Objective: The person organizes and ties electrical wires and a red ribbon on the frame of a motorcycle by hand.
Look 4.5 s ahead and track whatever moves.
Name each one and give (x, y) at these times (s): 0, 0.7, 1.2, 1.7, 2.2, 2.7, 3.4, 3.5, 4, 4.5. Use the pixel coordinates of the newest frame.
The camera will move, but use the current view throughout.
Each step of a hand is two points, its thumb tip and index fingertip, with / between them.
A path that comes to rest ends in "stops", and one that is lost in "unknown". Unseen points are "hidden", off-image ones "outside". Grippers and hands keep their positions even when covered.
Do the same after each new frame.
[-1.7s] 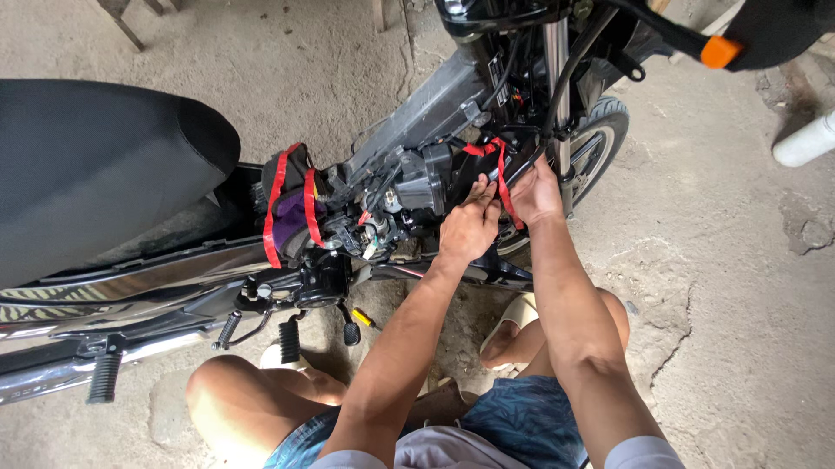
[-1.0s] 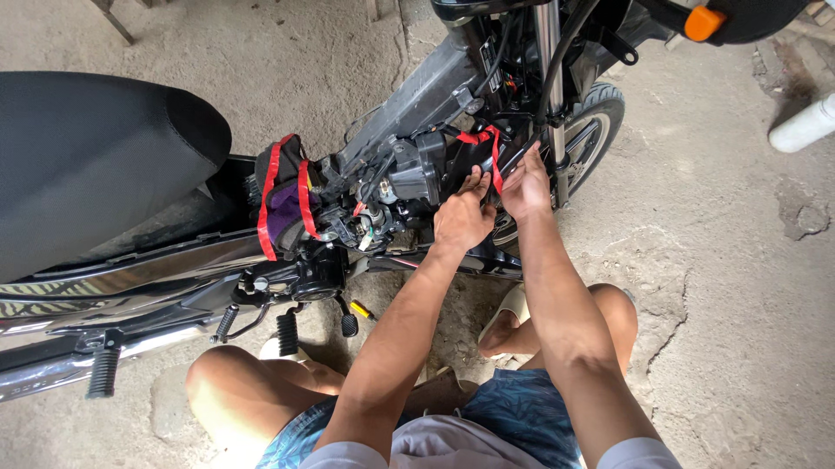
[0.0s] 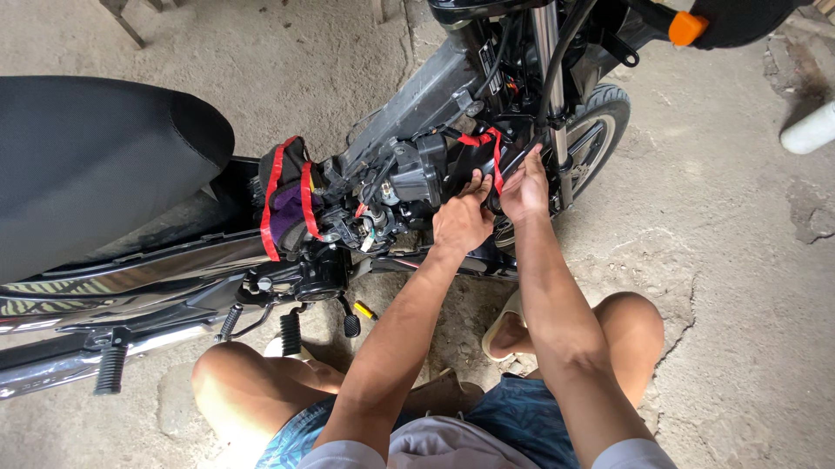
left hand: (484, 213)/(489, 175) (483, 216)/(490, 175) (481, 216)/(489, 176) (481, 223)/(486, 173) (478, 225)/(484, 176) (476, 195)/(469, 153) (475, 149)/(475, 139) (476, 152)/(479, 143) (486, 172)/(480, 158) (478, 199)/(477, 195)
right hand: (540, 144)/(523, 144) (538, 146)/(523, 144) (537, 147)/(523, 146) (535, 146)/(525, 142) (536, 141)/(525, 150) (527, 171)/(518, 177) (508, 190)/(509, 185) (512, 191)/(514, 184) (500, 202)/(503, 196) (467, 227)/(475, 216)

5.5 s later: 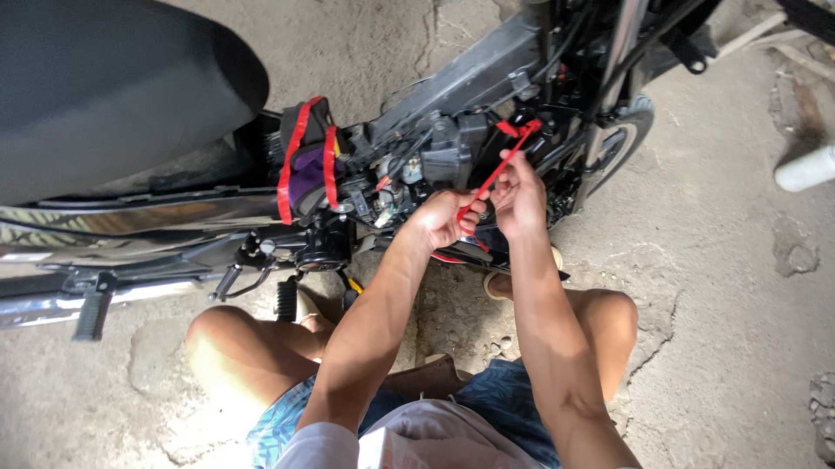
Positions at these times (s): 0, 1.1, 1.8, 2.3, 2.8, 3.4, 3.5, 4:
red ribbon: (502, 165) (517, 136) (517, 145) (525, 146) (518, 154) (520, 152) (522, 133) (519, 157)
left hand: (474, 193)/(486, 197) (506, 155)/(507, 145) (498, 176)/(505, 166) (516, 155)/(513, 151) (527, 140)/(524, 141) (528, 136)/(518, 139) (526, 139)/(520, 139) (523, 136)/(510, 138)
right hand: (521, 155)/(505, 155) (498, 195)/(506, 183) (526, 155)/(516, 160) (522, 171)/(513, 166) (511, 179)/(507, 173) (502, 186)/(500, 183) stops

